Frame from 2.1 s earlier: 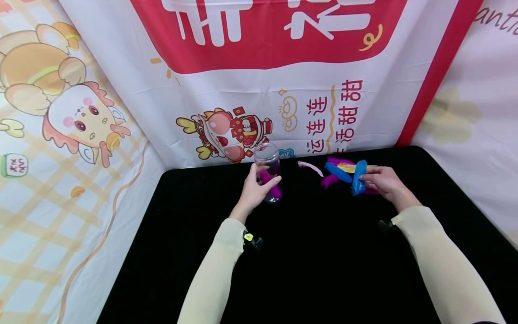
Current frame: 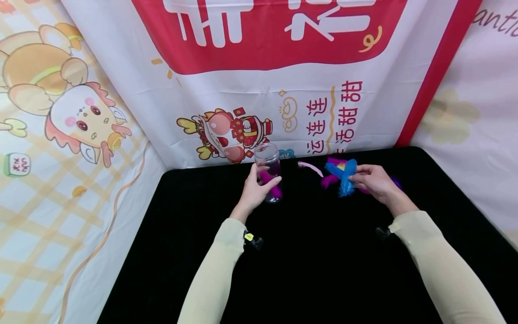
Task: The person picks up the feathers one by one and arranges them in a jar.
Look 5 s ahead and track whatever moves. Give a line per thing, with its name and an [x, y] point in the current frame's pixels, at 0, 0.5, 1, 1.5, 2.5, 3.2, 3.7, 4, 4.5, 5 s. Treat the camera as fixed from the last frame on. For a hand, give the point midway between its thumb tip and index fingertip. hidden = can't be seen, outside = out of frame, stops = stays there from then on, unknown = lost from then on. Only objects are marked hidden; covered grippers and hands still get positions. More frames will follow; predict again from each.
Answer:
blue feather: [348, 178] [342, 177] [338, 176] [334, 175] [328, 171] [324, 166] [322, 162] [320, 161] [316, 157] [312, 152]
right hand: [345, 175] [339, 174] [336, 173] [332, 172] [324, 168] [321, 162] [318, 157] [316, 156] [313, 153] [308, 147]

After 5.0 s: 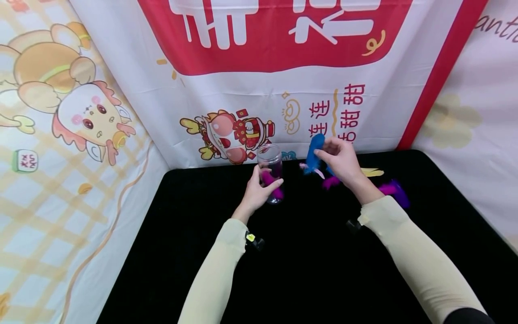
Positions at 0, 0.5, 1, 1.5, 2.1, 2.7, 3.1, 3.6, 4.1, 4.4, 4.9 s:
blue feather: [314, 154] [309, 148] [302, 144] [298, 138] [294, 132] [290, 133] [284, 135] [279, 137] [276, 144] [275, 146] [274, 151]
right hand: [311, 149] [306, 144] [299, 140] [295, 133] [293, 127] [289, 130] [284, 132] [278, 133] [274, 140] [274, 143] [274, 146]

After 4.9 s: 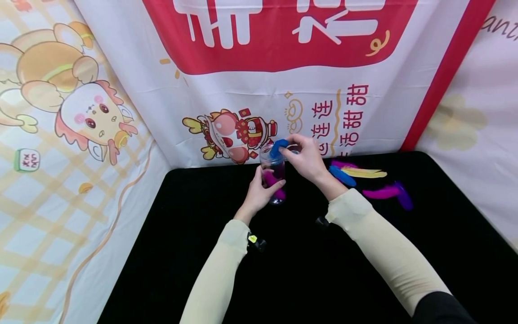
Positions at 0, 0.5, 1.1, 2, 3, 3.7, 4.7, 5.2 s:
blue feather: [277, 151] [272, 188] stops
right hand: [277, 147] [279, 148] [287, 150] [303, 156] [314, 160] [330, 162] [347, 166] [356, 167]

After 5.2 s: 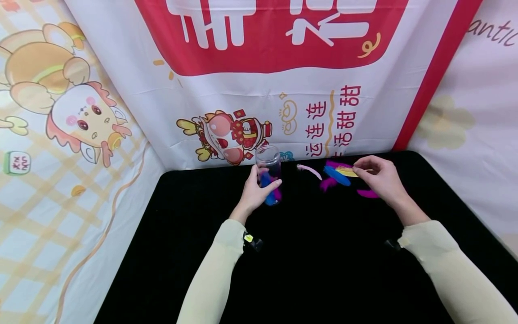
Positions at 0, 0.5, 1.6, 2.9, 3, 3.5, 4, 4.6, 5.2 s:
left hand: [268, 171] [268, 171] [268, 168] [268, 161] stops
right hand: [349, 166] [360, 167] [375, 172] [386, 182] [387, 183] [390, 187] [397, 187] [399, 188] [390, 190]

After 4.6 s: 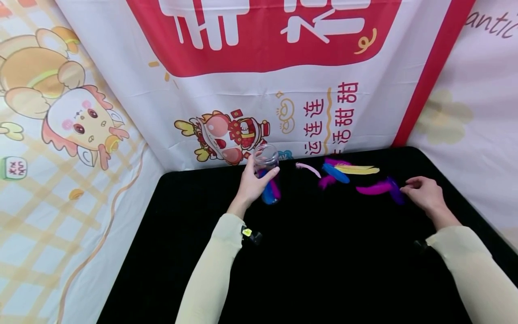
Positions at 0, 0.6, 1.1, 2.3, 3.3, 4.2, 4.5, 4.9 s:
dark purple feather: [395, 191] [393, 190] [392, 191] [396, 181] [385, 179] [373, 177] [368, 177] [361, 176]
right hand: [398, 185] [390, 187] [391, 188] [394, 179] [382, 177] [371, 175] [366, 174] [360, 172]

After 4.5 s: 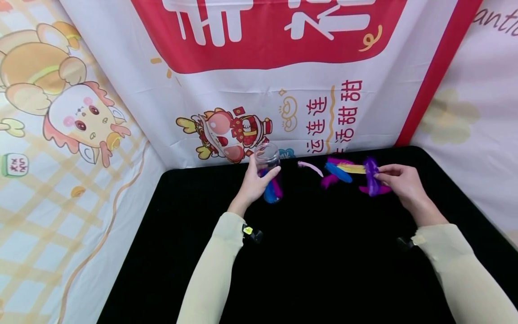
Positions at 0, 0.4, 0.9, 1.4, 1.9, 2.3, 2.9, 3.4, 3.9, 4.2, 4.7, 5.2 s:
dark purple feather: [372, 176] [364, 176] [358, 174] [351, 171] [345, 170] [342, 168] [335, 163] [331, 159] [324, 157] [320, 155] [314, 154] [309, 152]
right hand: [370, 174] [363, 172] [357, 169] [350, 167] [344, 165] [341, 164] [335, 159] [329, 155] [322, 153] [318, 151] [312, 149] [307, 148]

